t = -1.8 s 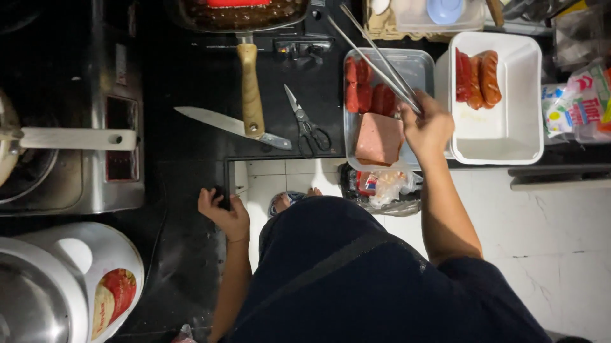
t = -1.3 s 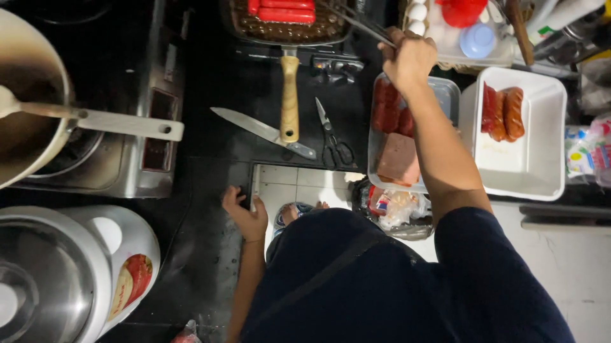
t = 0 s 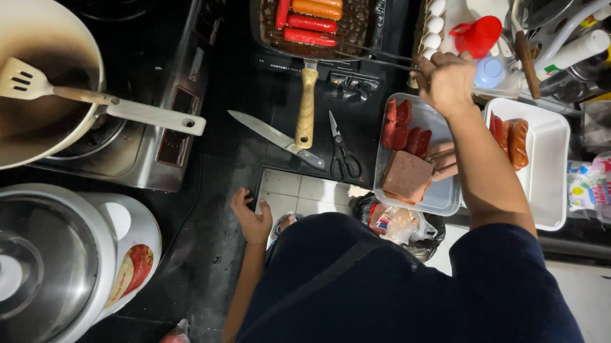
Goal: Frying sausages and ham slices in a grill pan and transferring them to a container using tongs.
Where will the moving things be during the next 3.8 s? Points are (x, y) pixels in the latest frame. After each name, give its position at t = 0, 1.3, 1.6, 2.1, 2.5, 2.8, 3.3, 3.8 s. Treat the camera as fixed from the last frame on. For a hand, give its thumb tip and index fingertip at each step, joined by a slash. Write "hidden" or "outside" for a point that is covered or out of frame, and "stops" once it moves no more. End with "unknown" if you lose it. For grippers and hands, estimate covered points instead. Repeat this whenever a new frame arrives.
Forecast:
metal tongs: (384, 58) (373, 35) (370, 25) (364, 41) (372, 38) (368, 39) outside outside
right hand: (414, 71)/(417, 57) (413, 49)/(418, 39) (413, 42)/(416, 32) (405, 49)/(411, 38) (414, 43)/(415, 33) (412, 48)/(412, 29) outside outside

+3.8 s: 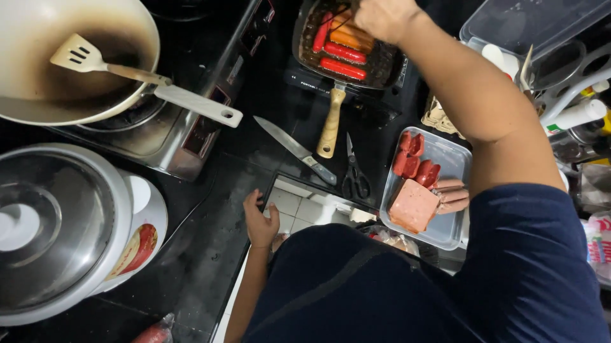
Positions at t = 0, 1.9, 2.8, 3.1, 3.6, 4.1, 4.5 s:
metal tongs: (344, 16) (414, 30) (405, 55) (398, 61) (402, 62) (408, 59) (409, 49)
red sausage: (323, 31) (316, 45) stops
right hand: (371, 19)/(375, 22) (435, 51)/(457, 41) (439, 64)/(442, 56) (430, 71)/(433, 63) (437, 70)/(439, 61) (437, 68)/(438, 64) (444, 58)/(446, 52)

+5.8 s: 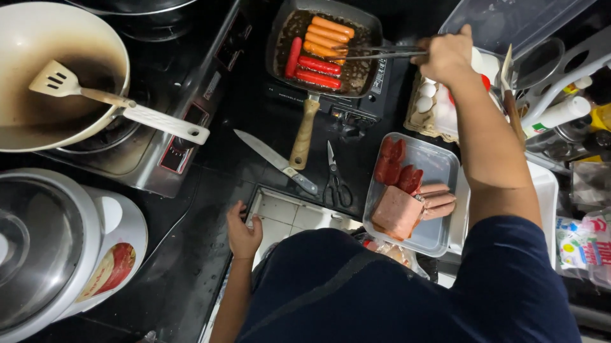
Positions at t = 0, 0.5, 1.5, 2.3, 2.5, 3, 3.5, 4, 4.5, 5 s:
metal tongs: (384, 51) (375, 56) (384, 50) (371, 45) (380, 44) (385, 35) (378, 38) (394, 76) (397, 82) (387, 53)
orange sausage: (328, 33) (328, 33) (328, 33) (328, 33) (328, 33) (328, 33) (330, 33) (350, 63) (356, 74) (356, 74)
right hand: (414, 59)/(420, 56) (408, 61)/(414, 61) (406, 61)/(415, 59) (402, 58)/(419, 61) (406, 57)/(408, 47) (410, 51)/(415, 37) (408, 47)/(417, 52) (414, 84)/(430, 95) (419, 93)/(432, 106) (406, 67)/(417, 67)

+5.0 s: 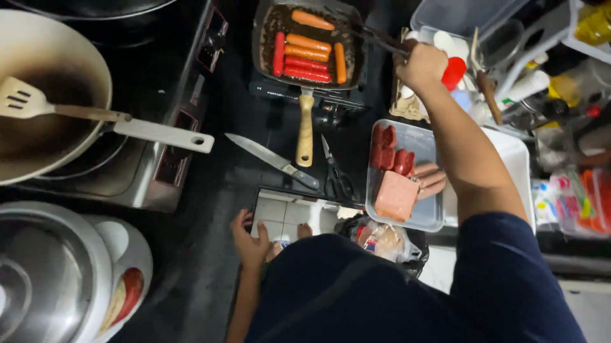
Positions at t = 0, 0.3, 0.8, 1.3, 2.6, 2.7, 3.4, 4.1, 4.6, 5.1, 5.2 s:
metal tongs: (377, 38) (365, 17) (372, 16) (380, 70) (363, 63) (362, 69) (359, 79) (361, 64) (371, 43) (368, 36) (368, 34)
orange sausage: (313, 20) (313, 20) (325, 6) (338, 56) (336, 64) stops
right hand: (398, 50)/(407, 50) (395, 30)/(397, 20) (400, 25)/(402, 25) (397, 77)/(416, 89) (385, 70)/(388, 64) (388, 75)/(401, 73) (397, 95)/(393, 73) (398, 76)/(424, 78) (399, 52)/(428, 61) (394, 44)/(395, 40) (393, 42)/(395, 39)

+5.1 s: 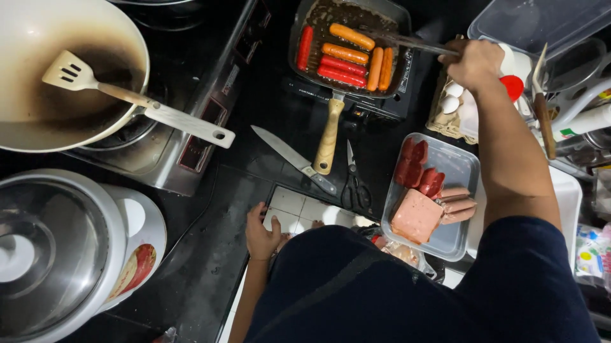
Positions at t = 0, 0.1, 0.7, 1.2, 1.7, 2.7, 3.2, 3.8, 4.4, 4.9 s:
metal tongs: (415, 43) (415, 41) (410, 35) (399, 31) (414, 29) (401, 47) (407, 38) (416, 52) (401, 42) (414, 36)
right hand: (442, 55)/(444, 50) (442, 53)/(444, 49) (435, 43)/(449, 44) (437, 30)/(435, 20) (449, 34)/(450, 22) (437, 48)/(437, 44) (443, 45)/(444, 34) (436, 68)/(455, 73) (433, 47)/(444, 50) (448, 55)/(452, 42)

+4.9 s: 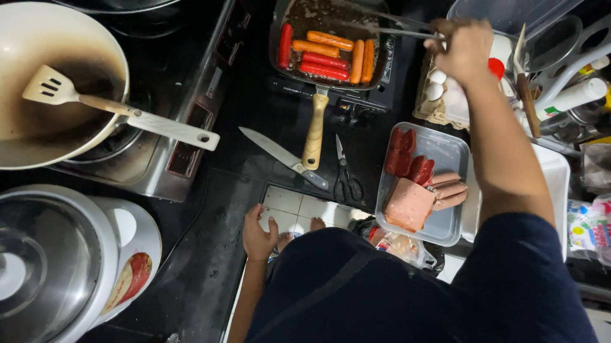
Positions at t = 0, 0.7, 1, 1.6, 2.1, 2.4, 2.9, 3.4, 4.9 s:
metal tongs: (391, 25) (487, 167) (435, 242) (429, 256) (427, 255) (428, 252) (432, 255) (443, 244) (448, 48)
left hand: (271, 218)/(259, 204) (277, 197)/(259, 184) (306, 210)/(299, 194) (263, 246)/(247, 236) (262, 250)/(248, 240) (257, 246)/(243, 236) (255, 243)/(237, 234) (258, 242)/(244, 231) (247, 212)/(231, 200)
right hand: (426, 41)/(430, 28) (462, 208)/(462, 207) (455, 289)/(465, 276) (465, 292)/(462, 283) (461, 292)/(459, 283) (461, 291)/(459, 282) (468, 299)/(462, 286) (476, 298)/(477, 287) (456, 70)/(459, 53)

